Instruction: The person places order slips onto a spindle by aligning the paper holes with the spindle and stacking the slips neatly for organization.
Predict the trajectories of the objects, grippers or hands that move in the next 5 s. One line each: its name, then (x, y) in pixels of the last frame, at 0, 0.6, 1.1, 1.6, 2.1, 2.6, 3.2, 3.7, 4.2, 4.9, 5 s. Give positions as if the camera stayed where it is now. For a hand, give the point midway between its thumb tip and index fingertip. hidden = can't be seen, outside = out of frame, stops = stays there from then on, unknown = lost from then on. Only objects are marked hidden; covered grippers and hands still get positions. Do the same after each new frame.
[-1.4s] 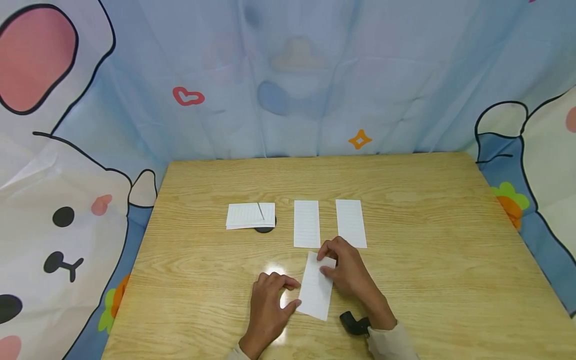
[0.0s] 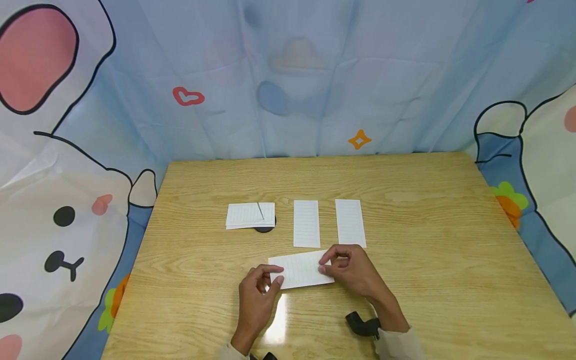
white lined order slip: (301, 270) (285, 254) (270, 235) (255, 218) (247, 207) (241, 197) (242, 197) (246, 203) (245, 206) (248, 211) (248, 211)
left hand: (300, 271) (284, 254) (267, 236) (254, 220) (246, 208) (240, 198) (242, 198) (245, 202) (246, 206) (249, 211) (250, 212)
right hand: (335, 265) (321, 249) (305, 231) (292, 216) (285, 205) (278, 195) (277, 195) (280, 200) (282, 204) (283, 209) (283, 210)

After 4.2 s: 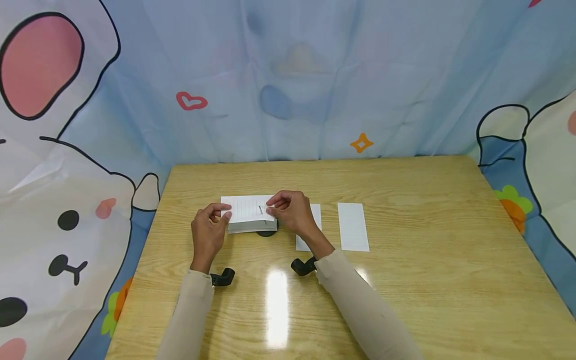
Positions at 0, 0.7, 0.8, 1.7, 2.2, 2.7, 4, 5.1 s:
white lined order slip: (248, 209) (250, 214) (251, 215) (252, 220) stops
left hand: (249, 210) (252, 214) (252, 215) (254, 219) (255, 220) (255, 221) (280, 233) (316, 241)
right hand: (284, 207) (285, 212) (285, 213) (286, 219) (288, 220) (288, 221) (317, 200) (324, 207)

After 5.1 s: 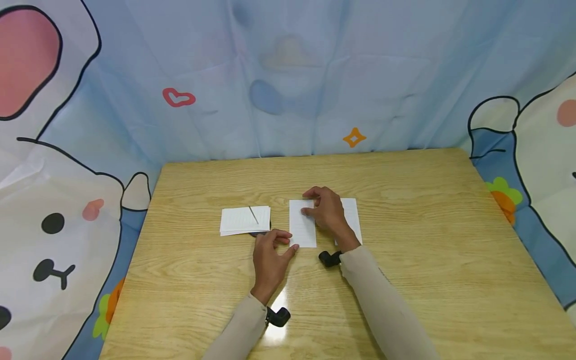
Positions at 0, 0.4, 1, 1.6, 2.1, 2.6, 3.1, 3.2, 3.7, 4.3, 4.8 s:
white lined order slip: (302, 224) (303, 224) (304, 225) (307, 227) (311, 233) (311, 230) (305, 230) (304, 230) (297, 227) (287, 225) (284, 222)
left hand: (310, 238) (312, 239) (312, 239) (310, 238) (306, 236) (306, 232) (301, 229) (300, 228) (293, 228) (286, 226) (282, 223)
right hand: (318, 203) (319, 203) (319, 203) (328, 206) (338, 215) (341, 218) (336, 221) (335, 221) (328, 219) (321, 216) (317, 212)

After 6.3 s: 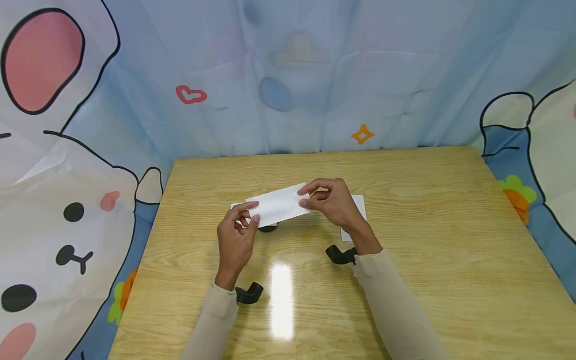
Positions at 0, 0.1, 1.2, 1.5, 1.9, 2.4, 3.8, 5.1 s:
white lined order slip: (279, 206) (278, 205) (266, 200) (263, 197) (260, 194) (256, 193) (243, 190) (239, 193)
left hand: (277, 210) (275, 209) (264, 202) (260, 201) (258, 198) (254, 197) (241, 193) (236, 195)
right hand: (316, 199) (315, 198) (305, 193) (303, 191) (300, 189) (295, 188) (282, 185) (274, 189)

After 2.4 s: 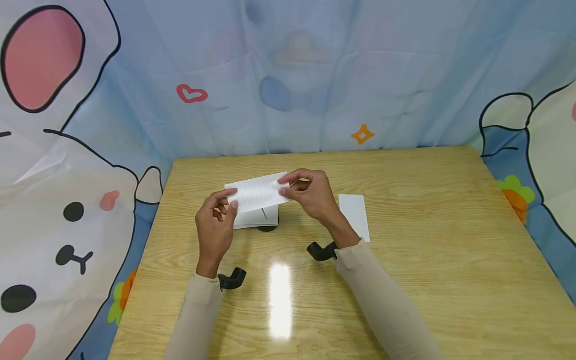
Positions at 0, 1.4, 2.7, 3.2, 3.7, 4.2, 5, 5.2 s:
white lined order slip: (257, 193) (244, 190) (239, 193) (240, 194) (242, 195) (243, 195) stops
left hand: (255, 196) (242, 193) (236, 195) (237, 197) (239, 198) (240, 198) stops
right hand: (296, 187) (283, 185) (275, 188) (276, 190) (276, 192) stops

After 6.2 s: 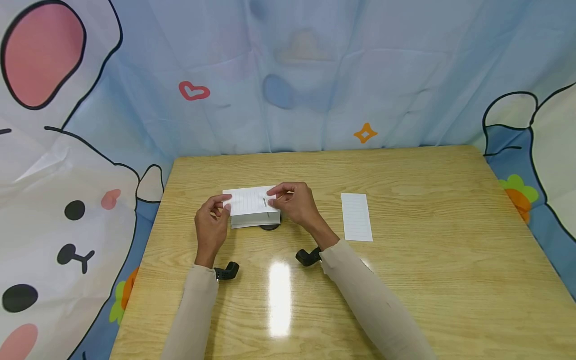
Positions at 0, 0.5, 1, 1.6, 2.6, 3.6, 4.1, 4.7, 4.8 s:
white lined order slip: (251, 201) (252, 202) (253, 205) (254, 207) (255, 210) (257, 212) stops
left hand: (248, 201) (250, 202) (251, 204) (252, 206) (254, 209) (256, 211) stops
right hand: (285, 199) (286, 200) (286, 202) (287, 204) (288, 208) stops

